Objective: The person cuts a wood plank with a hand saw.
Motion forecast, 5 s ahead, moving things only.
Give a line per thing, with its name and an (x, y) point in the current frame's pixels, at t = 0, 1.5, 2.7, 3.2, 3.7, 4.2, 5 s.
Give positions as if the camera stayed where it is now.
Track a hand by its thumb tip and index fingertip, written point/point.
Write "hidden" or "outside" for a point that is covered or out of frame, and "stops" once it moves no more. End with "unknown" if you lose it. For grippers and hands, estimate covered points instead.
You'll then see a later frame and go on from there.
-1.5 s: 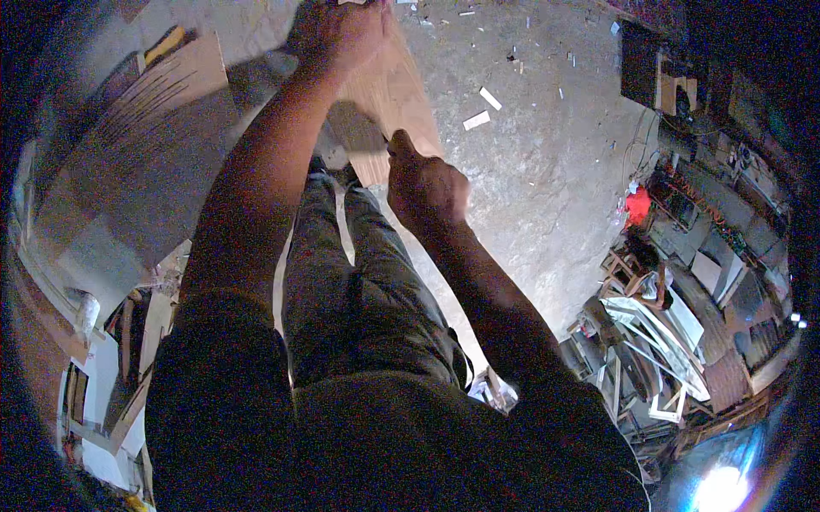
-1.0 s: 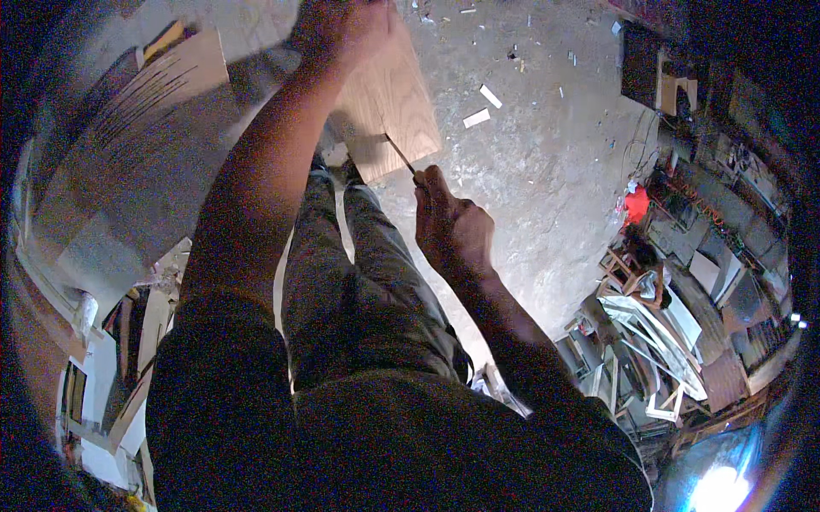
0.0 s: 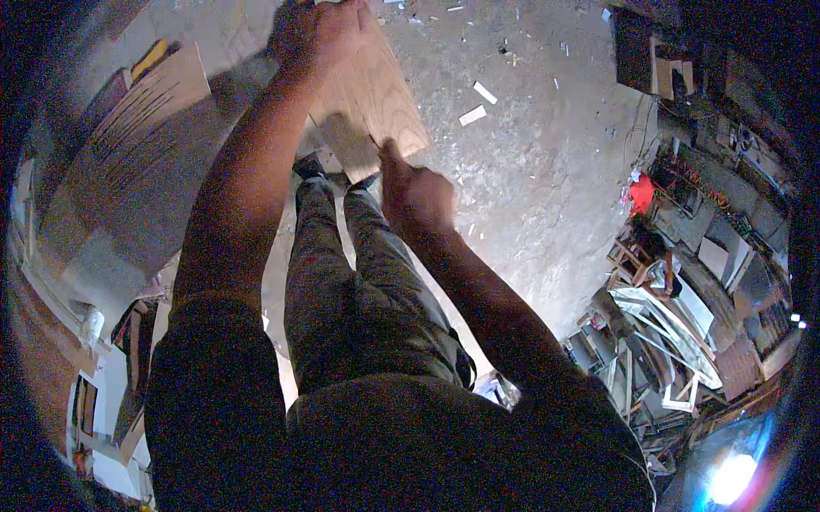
thin wood plank: (359, 90) (361, 94) (363, 91) (369, 87) (360, 90) (387, 114) (420, 64)
narrow hand saw blade: (374, 142) (383, 148) (384, 157) (373, 145) (382, 164) (408, 195) (453, 227)
left hand: (348, 18)/(343, 19) (355, 10)/(339, 14) (353, 2)/(330, 8) (365, 52)/(362, 16) (338, 85)/(285, 58) (364, 110)/(370, 109) (401, 172)/(389, 136)
right hand: (389, 174)/(390, 150) (398, 178)/(408, 172) (402, 190)/(413, 193) (387, 166)/(400, 166) (399, 197)/(405, 198) (427, 239)/(430, 229) (478, 283)/(477, 255)

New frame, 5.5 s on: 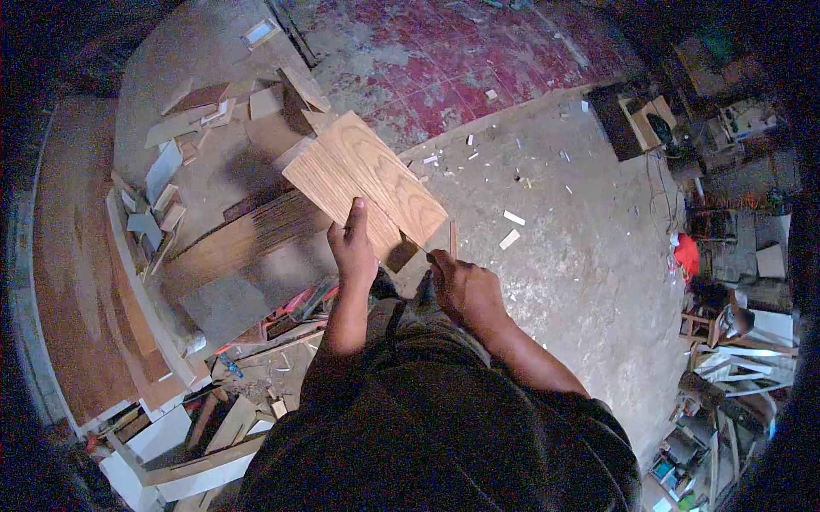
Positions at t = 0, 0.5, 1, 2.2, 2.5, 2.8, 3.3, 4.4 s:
thin wood plank: (366, 183) (383, 178) (373, 178) (417, 177) (387, 180) (438, 202) (403, 195) (360, 241)
narrow hand saw blade: (413, 241) (416, 237) (408, 237) (410, 235) (416, 246) (375, 215) (369, 226) (371, 223)
left hand: (354, 201)/(365, 198) (383, 201)/(384, 199) (365, 193)/(366, 191) (400, 203)/(397, 200) (379, 196)/(375, 192) (420, 224)/(416, 223) (383, 232)/(375, 209) (349, 230)/(347, 233)
right hand: (437, 273)/(439, 258) (423, 256)/(433, 249) (418, 256)/(426, 248) (420, 254)/(431, 250) (425, 266)/(436, 263) (424, 267)/(434, 267) (400, 258)/(402, 260) (409, 258)/(414, 252)

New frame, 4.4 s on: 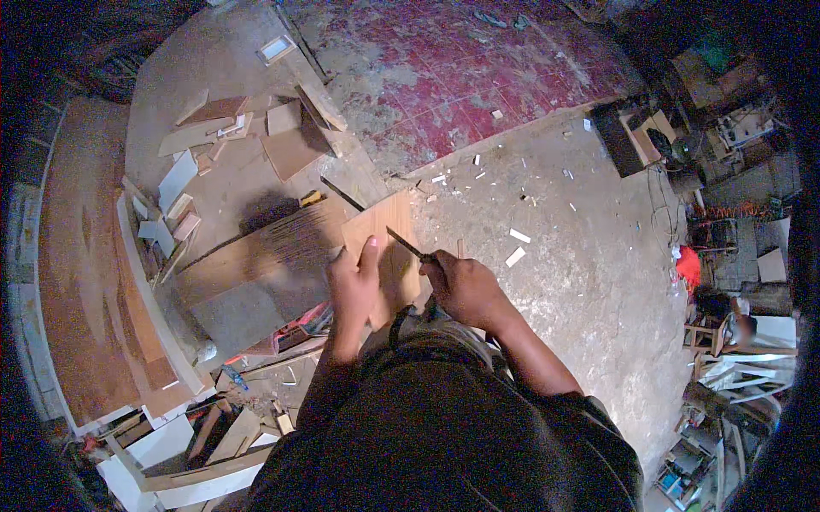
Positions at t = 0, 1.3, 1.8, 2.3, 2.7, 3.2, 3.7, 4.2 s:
thin wood plank: (383, 253) (395, 255) (396, 258) (371, 257) (391, 263) (407, 268) (380, 264) (398, 266)
narrow hand saw blade: (395, 237) (377, 226) (375, 225) (382, 245) (369, 233) (380, 239) (357, 233) (372, 240)
left hand: (374, 243)/(370, 247) (388, 265)/(387, 250) (389, 261)/(384, 250) (377, 264)/(375, 253) (388, 274)/(383, 265) (396, 285)/(390, 274) (379, 272)/(372, 261) (389, 280)/(383, 272)
right hand: (430, 270)/(434, 265) (423, 259)/(428, 245) (428, 268)/(435, 261) (434, 278)/(440, 272) (426, 273)/(432, 265) (427, 283)/(433, 273) (427, 280)/(433, 271) (431, 287)/(437, 276)

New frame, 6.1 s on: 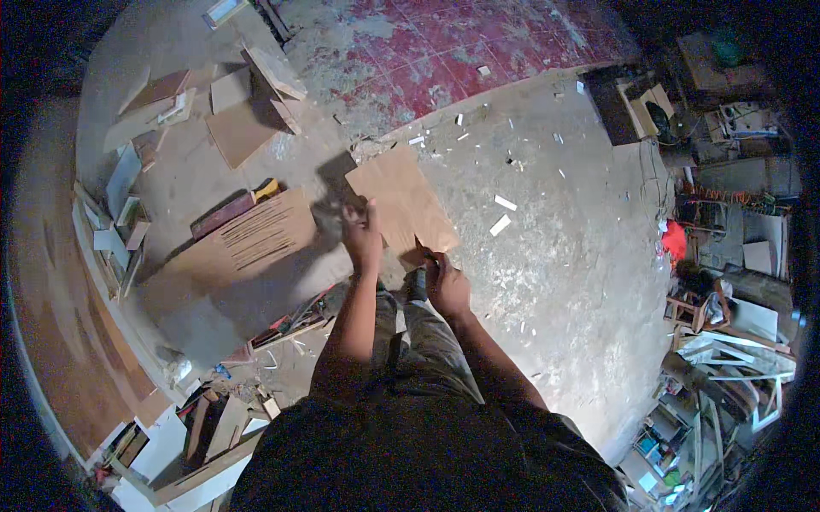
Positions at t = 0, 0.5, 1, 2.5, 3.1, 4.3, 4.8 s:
narrow hand saw blade: (419, 244) (405, 236) (403, 240) stops
left hand: (364, 203)/(341, 201) (361, 201)/(354, 202) (373, 192)/(355, 179) (388, 157)/(371, 154) (381, 153)/(368, 155) (385, 154)/(369, 157) (387, 155)/(371, 155)
right hand: (430, 264)/(434, 256) (412, 251)/(422, 240) (409, 258)/(418, 249) (412, 251)/(418, 253) (411, 250)/(418, 252) (417, 253)/(425, 257) (418, 255)/(425, 259)

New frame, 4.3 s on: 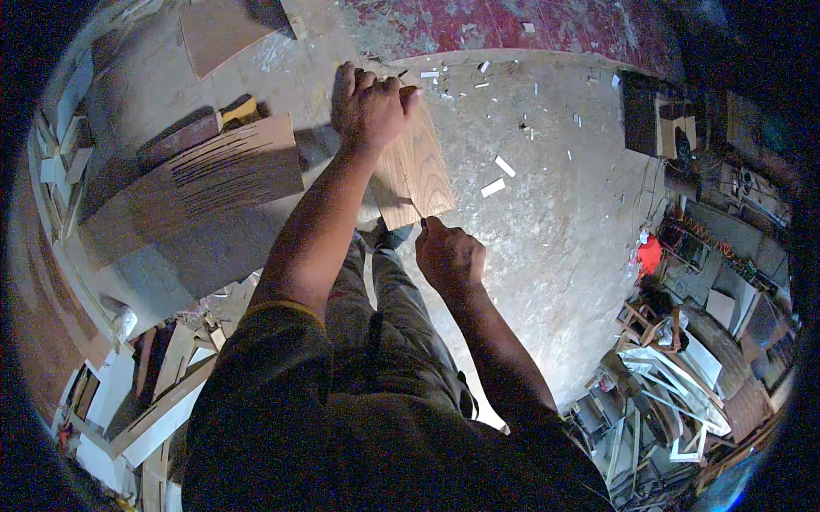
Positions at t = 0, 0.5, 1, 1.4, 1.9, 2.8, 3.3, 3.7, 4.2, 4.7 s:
left hand: (414, 92)/(390, 88) (416, 93)/(393, 86) (418, 96)/(405, 88) (417, 109)/(412, 83) (413, 131)/(404, 99) (390, 127)/(374, 98) stops
right hand: (427, 231)/(435, 236) (427, 232)/(432, 236) (423, 240)/(429, 239) (422, 242)/(427, 240) (425, 241)/(432, 244) (425, 239)/(431, 237) (421, 238)/(428, 239) (426, 251)/(433, 249) (421, 251)/(428, 247) (426, 231)/(428, 228)

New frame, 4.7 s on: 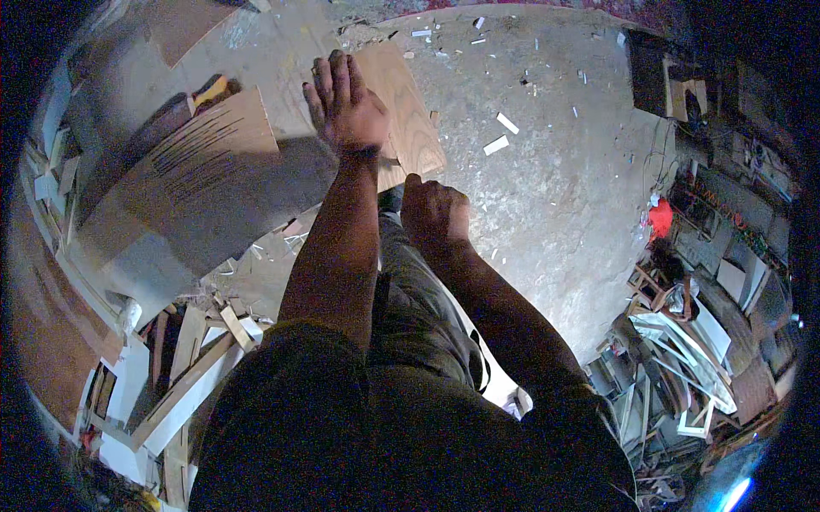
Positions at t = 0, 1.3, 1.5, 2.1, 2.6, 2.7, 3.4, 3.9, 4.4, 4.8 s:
thin wood plank: (391, 118) (381, 110) (383, 110) (382, 103) stops
left hand: (365, 89)/(352, 60) (381, 122)/(358, 93) (378, 123)/(354, 97) (372, 114)/(354, 87) stops
right hand: (415, 192)/(417, 189) (408, 181)/(414, 183) (404, 182)/(413, 178) (429, 207)/(428, 187) (407, 196)/(411, 190) (407, 198)/(411, 194) (417, 198)/(414, 176) (419, 204)/(416, 169) (418, 200)/(410, 162) (421, 208)/(415, 172)

